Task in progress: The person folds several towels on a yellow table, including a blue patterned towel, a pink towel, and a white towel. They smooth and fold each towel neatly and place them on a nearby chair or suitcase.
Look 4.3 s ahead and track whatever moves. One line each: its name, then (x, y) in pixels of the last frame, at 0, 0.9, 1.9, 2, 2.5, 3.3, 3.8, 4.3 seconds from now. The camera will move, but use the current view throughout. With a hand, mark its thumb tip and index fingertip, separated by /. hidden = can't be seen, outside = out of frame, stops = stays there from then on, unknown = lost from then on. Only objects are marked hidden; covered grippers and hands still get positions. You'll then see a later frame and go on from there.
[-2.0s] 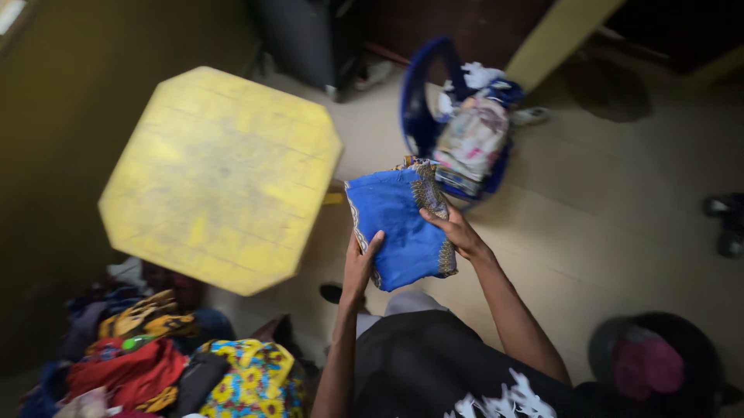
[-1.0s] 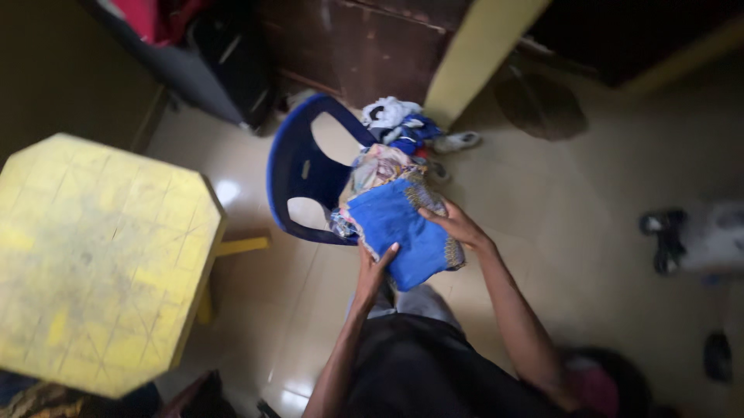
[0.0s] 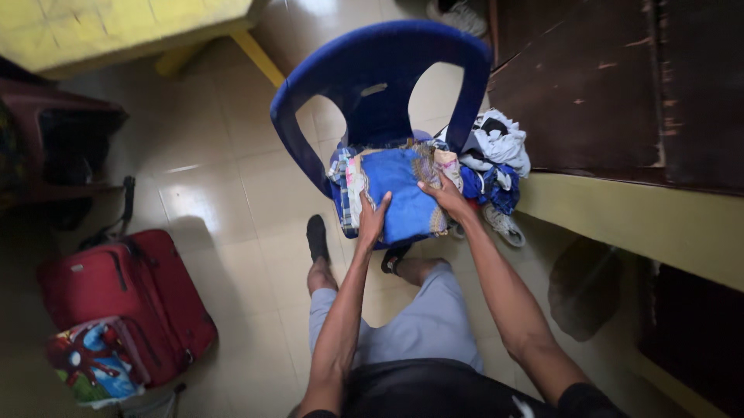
blue patterned towel: (401, 194) (395, 187) (410, 181) stops
left hand: (390, 194)/(363, 187) (394, 192)/(388, 169) (319, 277)/(289, 264) (288, 326)/(248, 323) outside outside outside outside
right hand: (418, 185)/(425, 169) (399, 186)/(404, 164) (346, 246)/(340, 219) (313, 284)/(302, 258) outside outside outside outside

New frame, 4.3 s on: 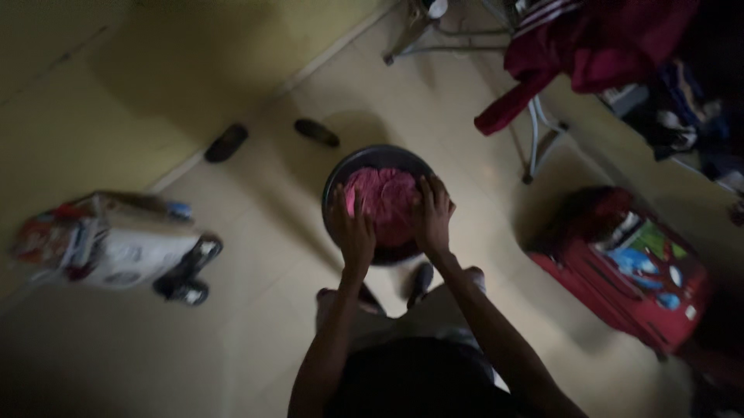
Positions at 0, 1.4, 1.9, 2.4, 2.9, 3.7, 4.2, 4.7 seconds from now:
pink floral towel: (385, 202) (379, 195) (435, 145) (514, 150) (571, 273) outside outside outside
left hand: (368, 209)/(355, 186) (373, 178)/(374, 165) (415, 90)/(430, 100) (521, 91)/(546, 82) (584, 199)/(622, 142) outside outside outside
right hand: (415, 201)/(424, 177) (387, 191)/(382, 187) (505, 109)/(505, 71) (563, 209)/(527, 203) (663, 380)/(691, 358) outside outside outside

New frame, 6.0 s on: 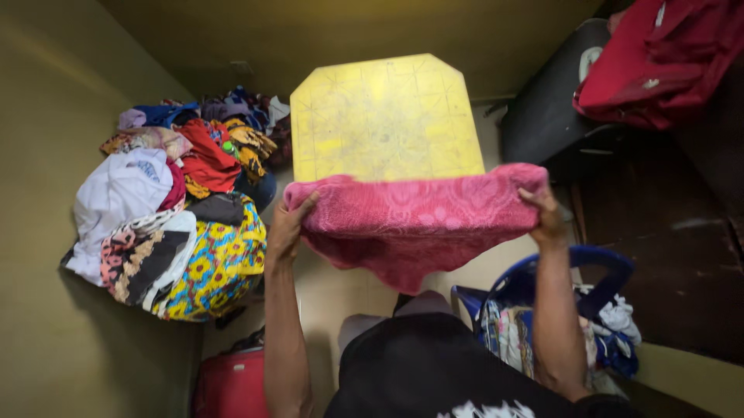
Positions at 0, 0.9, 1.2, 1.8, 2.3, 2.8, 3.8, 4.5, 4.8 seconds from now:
pink floral towel: (413, 221) (379, 98) (377, 73) (388, 136) (387, 140) (380, 137) stops
left hand: (314, 200)/(314, 192) (294, 51)/(284, 15) (287, 15)/outside (316, 115)/(302, 108) (310, 101)/(306, 101) (296, 85)/(291, 81) (301, 147)/(296, 147) (307, 113)/(296, 113) (297, 98)/(293, 100)
right hand: (526, 192)/(526, 170) outside outside (439, 106)/(446, 93) (454, 88)/(459, 87) (444, 64)/(447, 60) (465, 134)/(464, 136) (456, 99)/(462, 100) (456, 71)/(457, 73)

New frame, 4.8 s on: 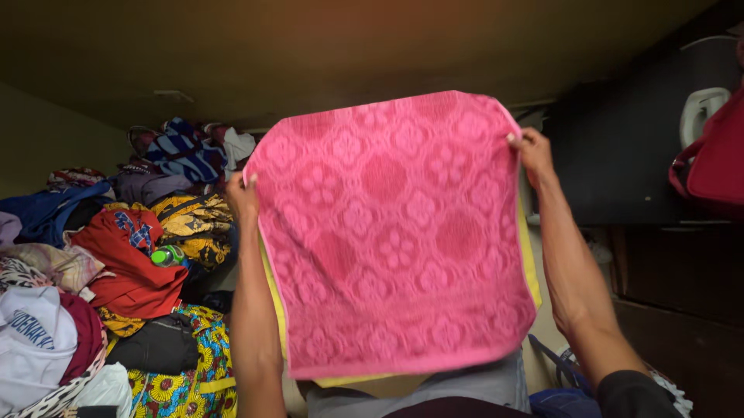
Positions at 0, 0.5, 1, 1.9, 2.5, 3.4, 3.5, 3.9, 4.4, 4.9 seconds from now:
pink floral towel: (391, 235) (390, 193) (392, 197) (400, 256) (397, 216) (393, 211) (394, 212) (396, 213) (393, 213) (398, 241)
left hand: (257, 175)/(252, 176) (307, 218)/(294, 204) (338, 302)/(330, 275) (296, 394)/(301, 388) (261, 231)/(262, 226) (309, 258)/(295, 238) (307, 260)/(292, 241) (375, 317)/(387, 289) (298, 310)/(299, 281) (285, 369)/(300, 350)
right hand: (506, 135)/(506, 135) (467, 195)/(476, 171) (463, 280)/(466, 253) (549, 382)/(549, 381) (535, 196)/(530, 186) (506, 236)/(518, 216) (503, 239)/(515, 218) (439, 314)/(426, 277) (515, 290)/(509, 261) (544, 341)/(528, 333)

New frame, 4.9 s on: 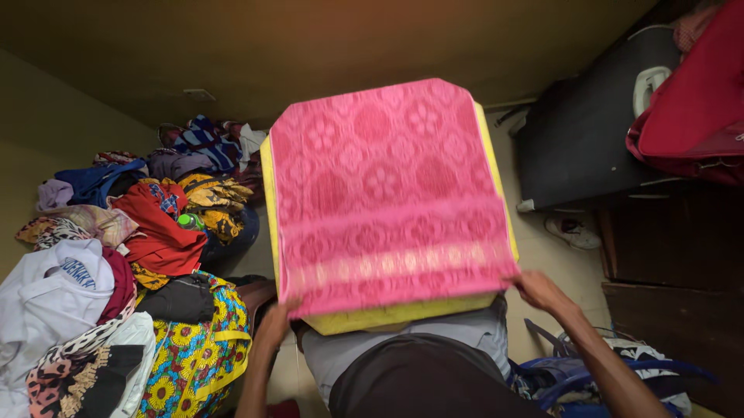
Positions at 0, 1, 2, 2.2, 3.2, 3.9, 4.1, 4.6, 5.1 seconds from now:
pink floral towel: (387, 200) (383, 170) (384, 179) (386, 180) (391, 215) (393, 200) stops
left hand: (289, 311)/(302, 297) (348, 178)/(341, 163) (360, 254)/(367, 227) (348, 246)/(365, 225) (308, 301)/(316, 288) (341, 205)/(344, 200) (384, 226)/(384, 209) (332, 235)/(329, 217) (326, 266)/(340, 239)
right hand: (517, 284)/(504, 279) (418, 183)/(417, 164) (426, 234)/(420, 213) (447, 225)/(434, 205) (505, 284)/(499, 283) (438, 205)/(434, 190) (416, 223)/(417, 202) (462, 219)/(468, 199) (473, 246)/(461, 220)

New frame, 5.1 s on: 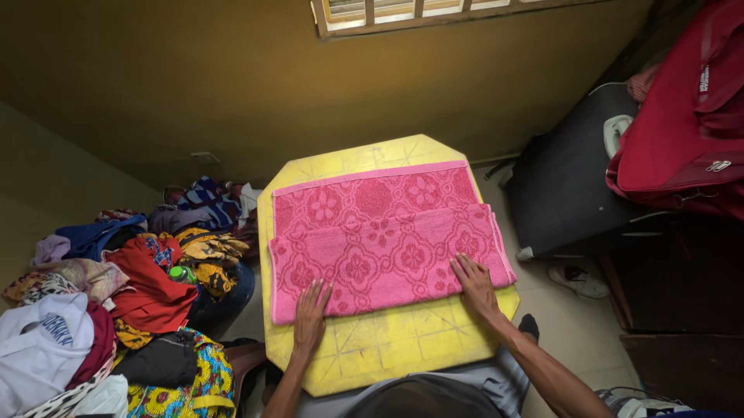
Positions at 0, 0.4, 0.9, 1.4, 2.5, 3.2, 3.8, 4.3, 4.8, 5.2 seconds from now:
pink floral towel: (384, 242) (388, 249) (394, 261) (389, 248) (385, 252) (381, 256) (371, 243) (402, 249) stops
left hand: (316, 312)/(330, 282) (313, 319)/(317, 301) (299, 253)/(292, 249) (388, 253)/(385, 236) (296, 305)/(293, 307) (282, 295)/(278, 291) (379, 269)/(361, 260) (452, 279)/(442, 243) (396, 250)/(388, 229) (373, 256)/(353, 240)
right hand: (468, 286)/(453, 258) (486, 291)/(472, 274) (479, 229)/(486, 228) (399, 252)/(400, 231) (377, 256)/(371, 230) (288, 251)/(291, 236) (355, 211)/(349, 201) (442, 214)/(431, 210) (397, 240)/(397, 223) (400, 247)/(405, 225)

